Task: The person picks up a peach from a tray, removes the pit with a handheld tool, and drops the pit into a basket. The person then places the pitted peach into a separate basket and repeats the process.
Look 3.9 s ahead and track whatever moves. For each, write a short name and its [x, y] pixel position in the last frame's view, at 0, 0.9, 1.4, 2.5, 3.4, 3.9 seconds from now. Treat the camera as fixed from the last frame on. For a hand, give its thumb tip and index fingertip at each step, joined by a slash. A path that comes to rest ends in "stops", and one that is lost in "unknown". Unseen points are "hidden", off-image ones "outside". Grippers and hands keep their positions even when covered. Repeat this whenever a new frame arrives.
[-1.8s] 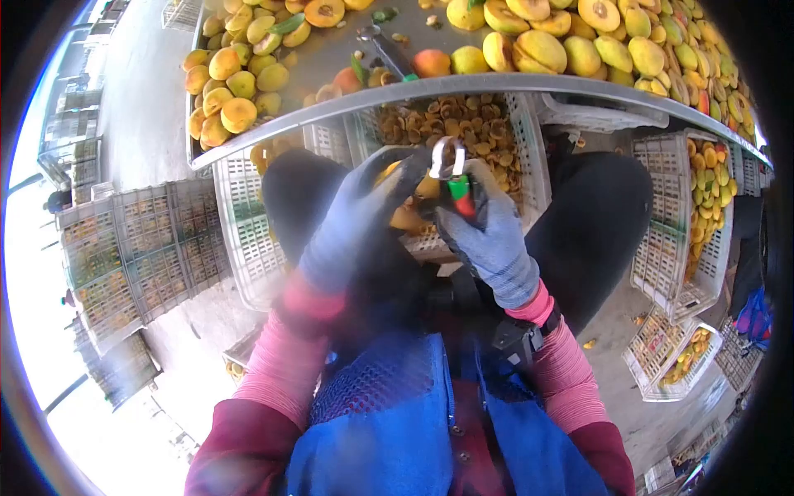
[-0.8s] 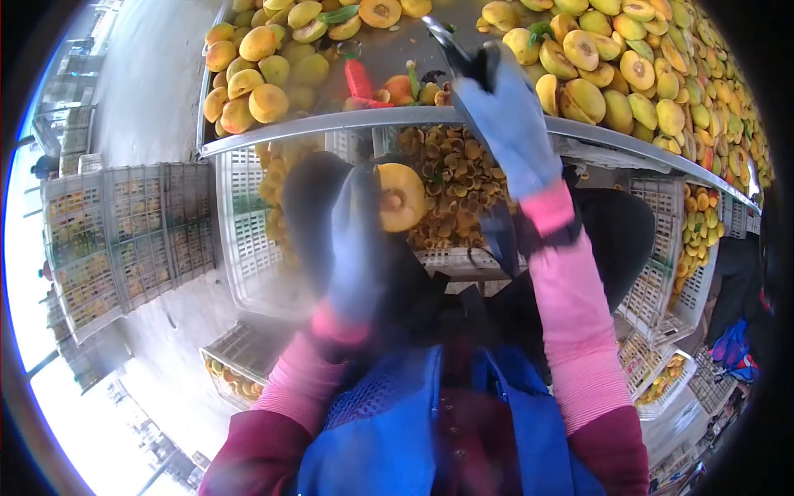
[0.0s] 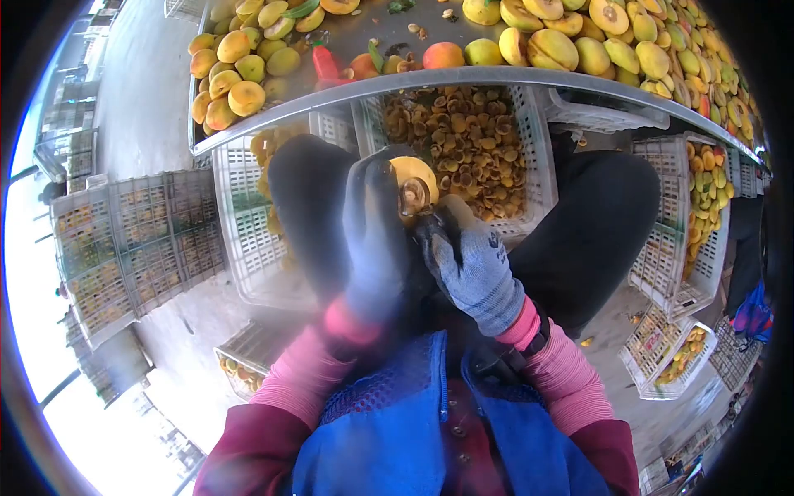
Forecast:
black-handled pitting tool: [428, 226] [434, 222] [436, 214] [445, 218] [441, 220] [437, 231]
yellow peach half: [413, 186] [428, 182] [431, 179] [429, 183] [434, 185] [431, 191]
peach pit: [413, 195] [432, 190] [433, 186] hidden [443, 196] [440, 200]
left hand: [386, 175]/[397, 157] [407, 172]/[409, 154] [419, 176]/[414, 158] [436, 172]/[440, 162] [438, 167]/[450, 170] [434, 184]/[438, 168]
right hand: [430, 233]/[439, 209] [431, 239]/[445, 197] [442, 228]/[435, 199] [446, 214]/[422, 211] [456, 202]/[433, 247] [453, 211]/[434, 257]

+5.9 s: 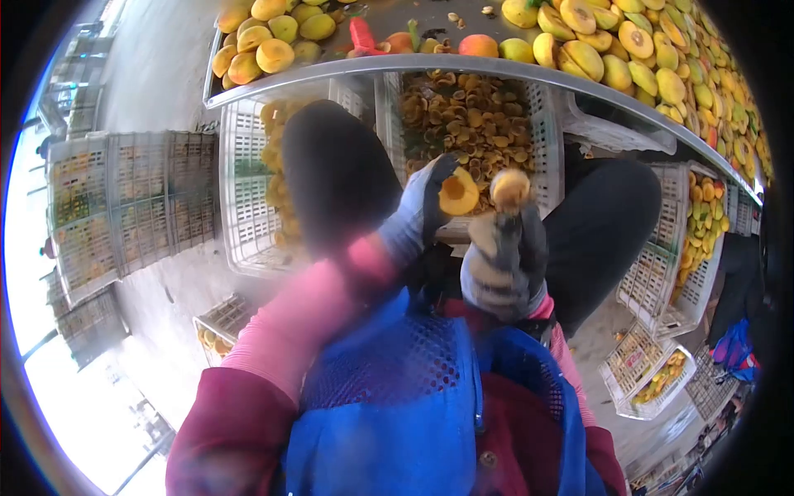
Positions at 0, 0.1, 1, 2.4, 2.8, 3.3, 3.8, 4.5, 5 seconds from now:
black-handled pitting tool: [509, 221] [500, 208] hidden [560, 156] [607, 163] [527, 152] [487, 181] [477, 207] [501, 175]
yellow peach half: [457, 191] [433, 178] hidden hidden hidden hidden hidden hidden hidden
yellow peach half: hidden hidden hidden hidden [601, 33] [503, 146] [456, 145] [442, 149] [451, 155]
peach pit: [510, 188] [498, 172] hidden [554, 127] [605, 135] [533, 124] [491, 148] [472, 165] hidden
left hand: [464, 193]/[460, 163] [426, 153]/[433, 145] unknown
right hand: [528, 199]/[502, 248] [512, 189]/[496, 220] [529, 143]/[513, 144] [557, 146]/[538, 144] [614, 158]/[584, 176] [507, 170]/[490, 149] [502, 172]/[484, 199] [506, 170]/[461, 222] [494, 180]/[486, 168]

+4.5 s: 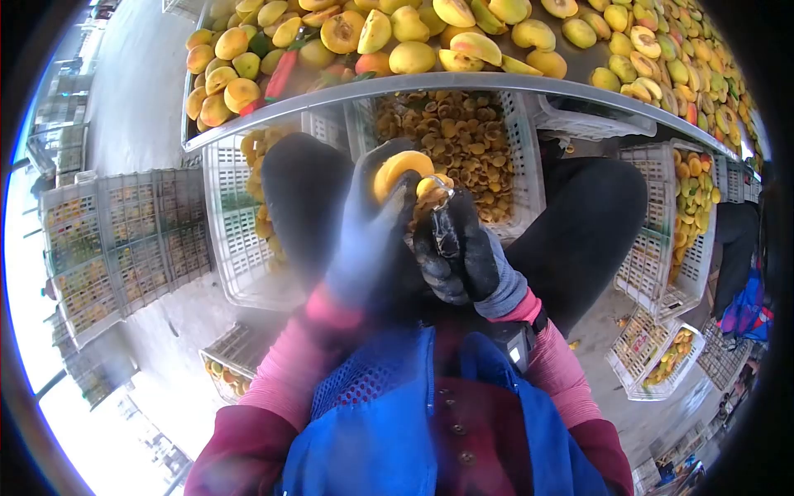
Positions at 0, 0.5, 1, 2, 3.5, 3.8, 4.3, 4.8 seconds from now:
black-handled pitting tool: [444, 229] [466, 194] [433, 228] [442, 223] [450, 218] [445, 215] [443, 229] [438, 217]
yellow peach half: [403, 177] [414, 180] [425, 187] [429, 183] [439, 175] [436, 185] [444, 186] [354, 200]
peach pit: hidden [408, 183] [426, 199] [440, 194] [451, 185] [440, 189] [446, 199] [430, 185]
left hand: [413, 180]/[400, 148] [422, 199]/[395, 144] [402, 182]/[413, 167] [432, 177]/[426, 159] [429, 178]/[421, 152] [440, 176]/[432, 150] [442, 168]/[452, 160] [314, 183]/[335, 172]
right hand: [469, 189]/[431, 246] [459, 201]/[451, 189] [432, 231]/[441, 201] [437, 236]/[443, 206] [452, 232]/[453, 201] [460, 216]/[443, 198] [465, 209]/[448, 261] [451, 196]/[437, 230]

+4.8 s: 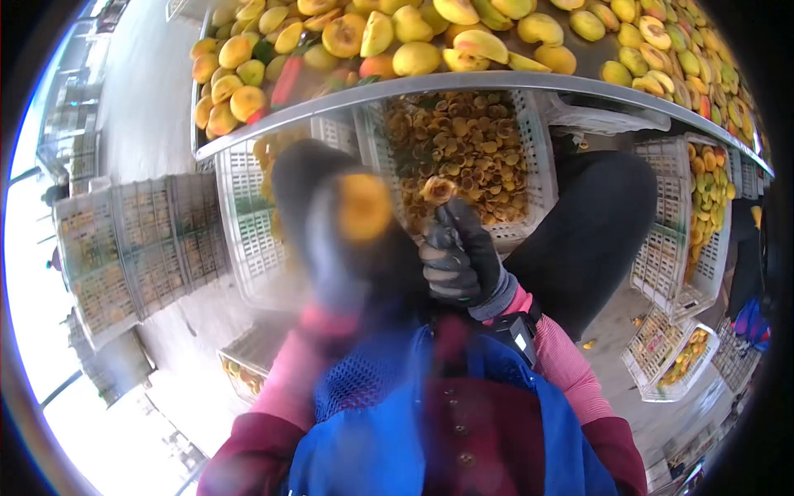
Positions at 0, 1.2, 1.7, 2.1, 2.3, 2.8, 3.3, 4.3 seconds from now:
black-handled pitting tool: [445, 223] [499, 150] [463, 193] [456, 216] [455, 220] [460, 224] [463, 233] [500, 149]
yellow peach half: [416, 60] [459, 129] [436, 158] [452, 170] [453, 175] [461, 181] [465, 185] hidden
yellow peach half: [377, 33] [377, 33] [377, 33] [377, 33] [377, 33] [377, 33] [377, 33] [450, 97]
left hand: [321, 191]/[343, 178] [462, 159]/[428, 101] [439, 147]/[439, 140] [444, 178]/[438, 141] [452, 180]/[429, 138] [438, 167]/[453, 159] [470, 178]/[472, 159] [430, 105]/[458, 61]
right hand: [459, 201]/[444, 237] [478, 154]/[459, 149] [458, 213]/[459, 166] [461, 219]/[466, 192] [457, 223]/[458, 193] [461, 236]/[466, 198] [479, 214]/[455, 254] [507, 140]/[477, 161]

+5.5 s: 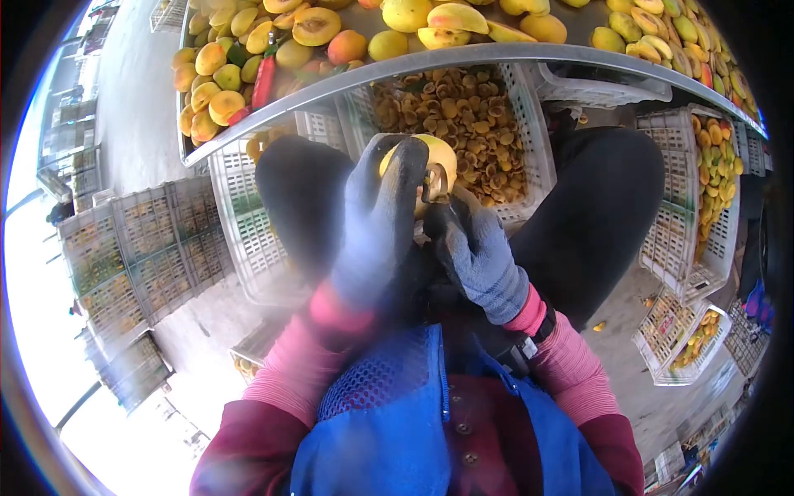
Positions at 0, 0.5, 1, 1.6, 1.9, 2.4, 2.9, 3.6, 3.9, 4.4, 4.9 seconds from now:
black-handled pitting tool: [437, 211] [446, 206] [442, 207] [437, 225] [438, 233] [452, 220] [445, 181] [422, 148] [410, 189] [432, 223] [437, 170]
yellow peach half: [424, 167] [431, 157] [427, 167] [425, 174] [426, 190] [278, 208] hidden hidden hidden hidden hidden
red-blushed peach half: [347, 47] [347, 47] [347, 47] [347, 47] [347, 47] [347, 47] [354, 34] [383, 113] [404, 146] [428, 176] hidden
peach pit: [434, 180] [444, 174] [442, 184] [441, 195] [440, 201] [439, 180] [441, 153] hidden hidden hidden hidden
left hand: [430, 181]/[406, 134] [431, 154]/[433, 144] [440, 152]/[447, 145] [437, 164]/[437, 144] [434, 166]/[458, 168] [263, 190]/[268, 163] [357, 45]/[335, 14] [368, 117]/[376, 79] [390, 136]/[394, 117] [397, 142]/[434, 153] [260, 67]/[247, 76]
right hand: [443, 229]/[447, 180] [442, 224]/[441, 180] [432, 238]/[432, 206] [442, 207]/[419, 223] [451, 207]/[433, 261] [465, 187]/[447, 231] [462, 169]/[443, 208] [440, 144]/[417, 142] [411, 199]/[405, 168] [446, 189]/[429, 247] [454, 157]/[431, 185]

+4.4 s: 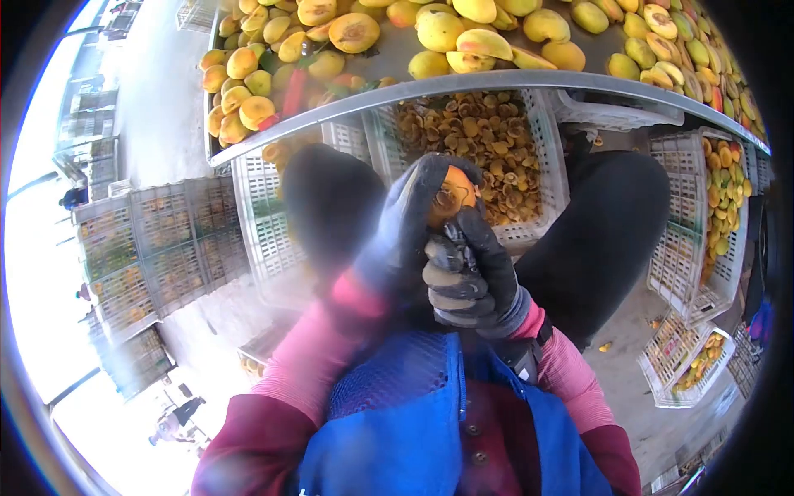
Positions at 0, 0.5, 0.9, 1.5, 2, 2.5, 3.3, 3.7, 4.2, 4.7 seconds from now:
black-handled pitting tool: [455, 238] [460, 189] [486, 151] [453, 200] [466, 226] [458, 228] [491, 219] [462, 200] [491, 153] [481, 173]
orange-yellow peach half: [354, 32] [354, 32] [387, 52] [439, 168] [456, 182] [454, 180] [434, 195] hidden hidden hidden
yellow-green peach half: [439, 30] [439, 30] [439, 30] [439, 30] [439, 30] [439, 30] [439, 30] [439, 30] [436, 94] [449, 152]
peach pit: hidden [354, 27] [386, 67] [451, 167] [468, 199] [465, 197] [493, 186] hidden hidden hidden
left hand: [428, 162]/[460, 174] [297, 78]/[283, 85] [398, 42]/[385, 19] [428, 143]/[436, 128] [465, 166]/[471, 152] [458, 175]/[465, 156] [391, 171]/[418, 169] [320, 113]/[288, 98] [430, 106]/[431, 71] [446, 161]/[439, 128]
right hand: [469, 207]/[452, 260] [476, 177]/[455, 203] [486, 148]/[462, 163] [462, 208]/[468, 171] [476, 217]/[452, 256] [476, 210]/[445, 251] [498, 204]/[480, 263] [480, 184]/[462, 216] [495, 169]/[471, 169] [465, 194]/[464, 169]

